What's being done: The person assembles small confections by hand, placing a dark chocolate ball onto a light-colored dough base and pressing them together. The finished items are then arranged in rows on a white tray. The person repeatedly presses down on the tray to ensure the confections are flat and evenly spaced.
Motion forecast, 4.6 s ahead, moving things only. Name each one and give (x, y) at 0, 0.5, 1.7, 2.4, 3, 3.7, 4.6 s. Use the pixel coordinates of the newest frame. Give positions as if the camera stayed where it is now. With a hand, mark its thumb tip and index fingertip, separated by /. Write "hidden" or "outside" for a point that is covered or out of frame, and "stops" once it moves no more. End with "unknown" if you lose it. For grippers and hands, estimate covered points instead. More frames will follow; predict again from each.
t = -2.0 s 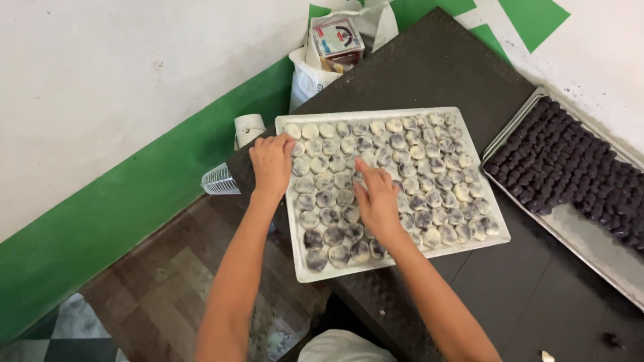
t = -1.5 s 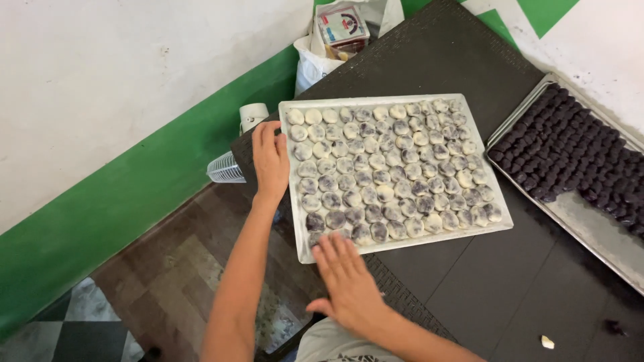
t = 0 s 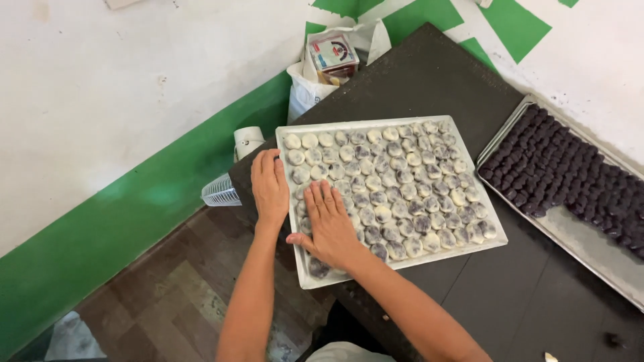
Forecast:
left hand: (274, 158)/(278, 149) (273, 159)/(277, 149) (269, 151)/(276, 135) (272, 148)/(279, 141) (273, 146)/(278, 140) (273, 143)/(280, 134) (282, 147)/(287, 138)
right hand: (286, 243)/(307, 192) (288, 197)/(307, 155) (279, 198)/(297, 159) (334, 313)/(355, 250) (325, 240)/(340, 189) (307, 181)/(323, 144) (324, 158)/(342, 129)

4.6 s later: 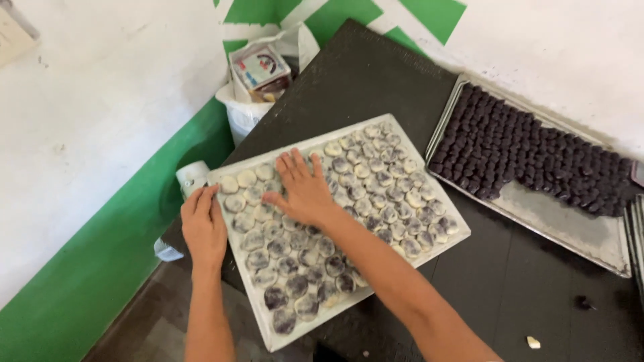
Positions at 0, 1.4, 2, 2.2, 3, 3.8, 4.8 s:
white tray of round flattened confections: (335, 221) (335, 221) (317, 215) (302, 235) (303, 199) (298, 193) (298, 193)
left hand: (214, 200)/(216, 187) (213, 200)/(217, 187) (213, 261)/(215, 250) (190, 278)/(181, 273) (195, 165)/(184, 181) (344, 306)/(363, 287) (366, 269)/(369, 229)
right hand: (264, 199)/(279, 161) (311, 186)/(318, 148) (435, 203)/(444, 199) (421, 238)/(429, 237) (408, 261)/(411, 228) (363, 320)/(371, 289) (340, 265)/(375, 225)

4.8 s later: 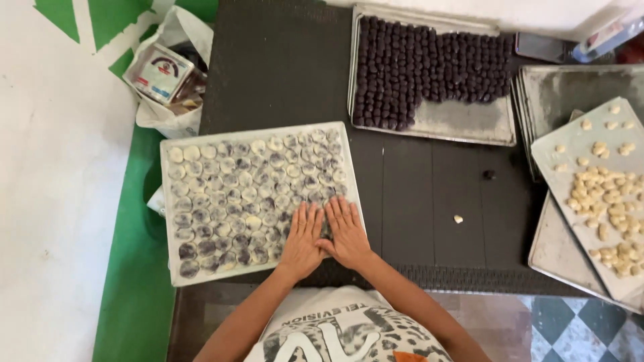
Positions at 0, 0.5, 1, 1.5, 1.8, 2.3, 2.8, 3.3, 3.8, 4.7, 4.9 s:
left hand: (331, 240)/(322, 211) (325, 225)/(319, 193) (324, 193)/(314, 163) (325, 175)/(315, 147) (323, 164)/(311, 135) (289, 171)/(272, 145) (235, 220)/(218, 198) (164, 224)/(141, 207) (198, 205)/(183, 182) (251, 235)/(234, 210) (249, 234)/(229, 210)
right hand: (313, 245)/(326, 205) (312, 230)/(322, 190) (307, 199)/(319, 161) (305, 180)/(318, 144) (317, 160)/(329, 126) (293, 160)/(304, 126) (267, 163)/(274, 129) (273, 208)/(284, 171) (286, 245)/(302, 203) (324, 220)/(337, 186) (321, 213)/(334, 178)

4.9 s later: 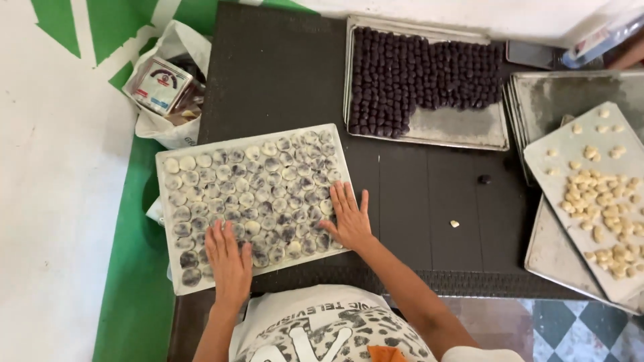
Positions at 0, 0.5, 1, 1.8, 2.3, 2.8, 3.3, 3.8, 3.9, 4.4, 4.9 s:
left hand: (248, 245)/(228, 222) (262, 267)/(250, 245) (283, 285)/(273, 259) (273, 280)/(260, 253) (262, 258)/(253, 229) (254, 244)/(248, 211) (248, 214)/(241, 185) (245, 198)/(240, 169) (246, 196)/(240, 168) (255, 189)/(247, 161) (248, 155)/(246, 137)
right hand: (319, 223)/(331, 188) (300, 238)/(298, 210) (280, 293)/(277, 257) (261, 297)/(262, 253) (251, 264)/(261, 223) (242, 249)/(253, 207) (231, 220)/(240, 181) (233, 200)/(245, 164) (233, 197)/(246, 162) (242, 178)/(253, 144) (269, 153)/(264, 135)

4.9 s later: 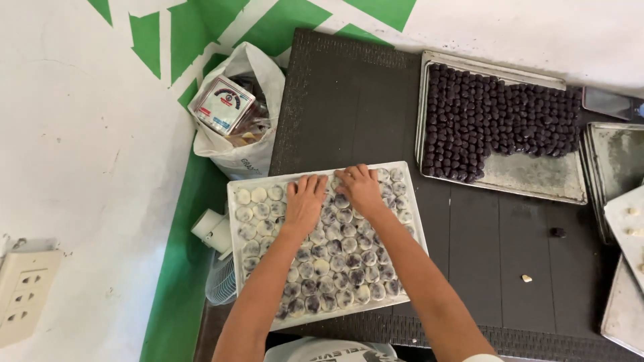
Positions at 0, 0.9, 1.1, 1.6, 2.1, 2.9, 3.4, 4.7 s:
left hand: (324, 195)/(325, 177) (274, 254)/(279, 237) (253, 258)/(255, 246) (223, 286)/(215, 269) (235, 301)/(229, 288) (240, 279)/(235, 260) (253, 273)/(263, 248) (292, 296)/(280, 264)
right hand: (339, 190)/(336, 172) (316, 231)/(328, 195) (305, 232)/(318, 196) (287, 230)/(297, 193) (273, 237)/(280, 199) (286, 309)/(299, 263) (288, 317)/(302, 269) (273, 312)/(285, 266)

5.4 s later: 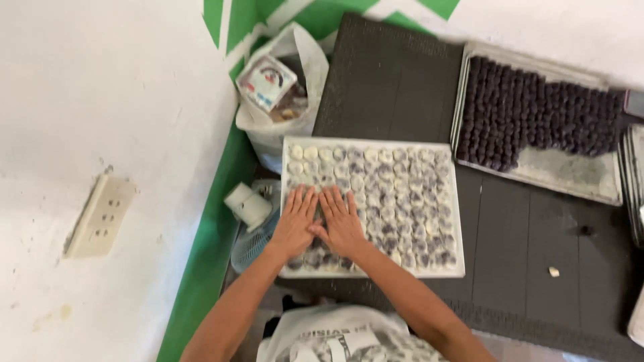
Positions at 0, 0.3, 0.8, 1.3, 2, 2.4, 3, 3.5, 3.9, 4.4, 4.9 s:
left hand: (323, 223)/(317, 195) (321, 201)/(317, 175) (320, 184)/(318, 158) (283, 205)/(271, 184) (281, 226)/(278, 211) (274, 222)/(278, 210) (280, 220)/(292, 219) (294, 219)/(289, 198) (298, 259)/(285, 235) (306, 263)/(287, 236) (306, 274)/(286, 251)
right hand: (307, 231)/(320, 195) (309, 208)/(321, 175) (312, 184)/(328, 152) (301, 182)/(316, 149) (274, 201)/(285, 163) (275, 225)/(281, 188) (278, 295)/(282, 247) (340, 263)/(348, 232) (327, 275)/(335, 240) (314, 283)/(321, 244) (304, 285)/(310, 244)

